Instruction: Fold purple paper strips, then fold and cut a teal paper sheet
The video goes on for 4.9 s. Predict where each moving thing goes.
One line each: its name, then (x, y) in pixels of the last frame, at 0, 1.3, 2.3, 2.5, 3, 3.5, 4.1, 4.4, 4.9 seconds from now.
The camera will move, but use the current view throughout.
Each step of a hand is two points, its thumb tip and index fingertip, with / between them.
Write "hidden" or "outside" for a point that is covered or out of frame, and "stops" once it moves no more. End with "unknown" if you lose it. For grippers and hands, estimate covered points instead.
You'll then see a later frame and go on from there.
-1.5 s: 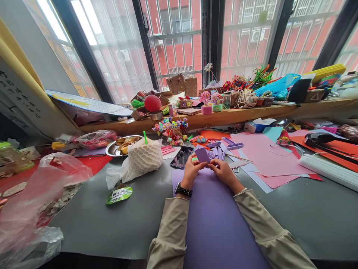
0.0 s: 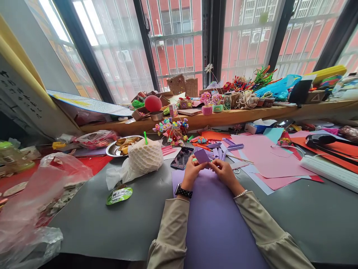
small purple paper piece: (202, 156) (206, 161) (205, 160) (205, 160) (207, 160) (207, 163) (208, 165) (207, 162) (206, 162)
left hand: (208, 163)/(200, 157) (200, 157)/(197, 157) (202, 162)/(201, 157) (202, 162)/(201, 158) (202, 162)/(202, 159) (203, 160)/(204, 161) (205, 162)/(204, 162) (204, 161)/(204, 161) (202, 163)/(202, 159)
right hand: (209, 164)/(210, 168) (213, 160)/(212, 162) (214, 162)/(210, 157) stops

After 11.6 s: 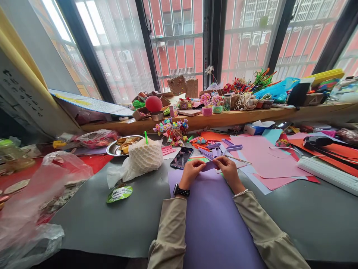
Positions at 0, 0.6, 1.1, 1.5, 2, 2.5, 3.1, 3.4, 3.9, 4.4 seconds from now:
small purple paper piece: (209, 165) (197, 154) (201, 159) (202, 160) (206, 162) stops
left hand: (207, 165)/(207, 166) (199, 158)/(197, 158) (207, 164)/(206, 161) (203, 161)/(200, 160) (205, 163)/(203, 160) (204, 163)/(204, 160) (206, 163)/(205, 161) (203, 158)/(205, 162) (204, 161)/(204, 162) (206, 163)/(205, 164)

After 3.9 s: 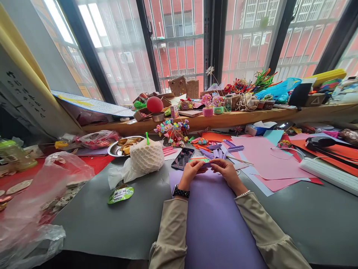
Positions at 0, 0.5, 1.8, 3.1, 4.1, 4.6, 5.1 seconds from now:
right hand: (212, 165)/(210, 163) (213, 163)/(211, 163) (214, 162)/(212, 162) (212, 164)/(210, 162) (209, 166)/(209, 167) (209, 167)/(208, 171) (210, 165)/(211, 170)

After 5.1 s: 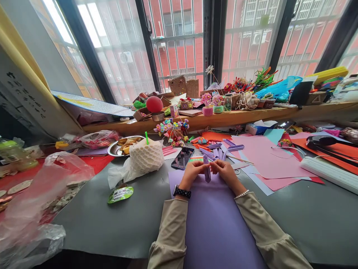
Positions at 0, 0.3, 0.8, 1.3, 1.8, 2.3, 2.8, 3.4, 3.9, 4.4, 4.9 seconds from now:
small purple paper piece: (207, 169) (209, 170) (210, 170) (210, 168) (204, 164) (204, 166) (203, 165) (203, 165) (203, 163) (202, 162) (206, 164)
left hand: (210, 166)/(209, 168) (213, 169)/(211, 172) (214, 169)/(212, 173) (213, 168)/(212, 173) (207, 162)/(207, 163) (208, 163)/(208, 164) (205, 160)/(205, 164) (205, 161)/(206, 163) (206, 162)/(206, 165) (205, 161)/(205, 163) (204, 161)/(203, 160)
right hand: (210, 164)/(211, 169) (211, 162)/(211, 169) (211, 162)/(212, 167) (213, 161)/(214, 169) (208, 166)/(208, 170) (207, 167)/(208, 173) (206, 169)/(205, 174) (206, 170)/(205, 175) (207, 168)/(206, 172) (208, 166)/(207, 170) (210, 163)/(210, 166)

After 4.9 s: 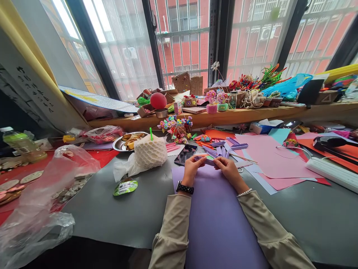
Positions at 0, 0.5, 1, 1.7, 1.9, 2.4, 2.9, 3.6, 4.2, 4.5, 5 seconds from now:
left hand: (207, 158)/(206, 157) (206, 157)/(205, 157) (211, 163)/(210, 163) (209, 163)/(208, 160) (209, 164)/(209, 161) (210, 163)/(208, 161) (209, 163)/(207, 161) (209, 162)/(209, 160) (207, 160)/(207, 159) (207, 160)/(207, 159) (209, 162)/(209, 161)
right hand: (214, 160)/(213, 163) (214, 161)/(213, 163) (213, 162)/(213, 164) (215, 164)/(212, 160) (216, 164)/(213, 161) (213, 163)/(211, 161) (213, 163)/(213, 160) (216, 162)/(213, 159) (215, 164)/(214, 155) (216, 162)/(214, 160) (217, 161)/(216, 161)

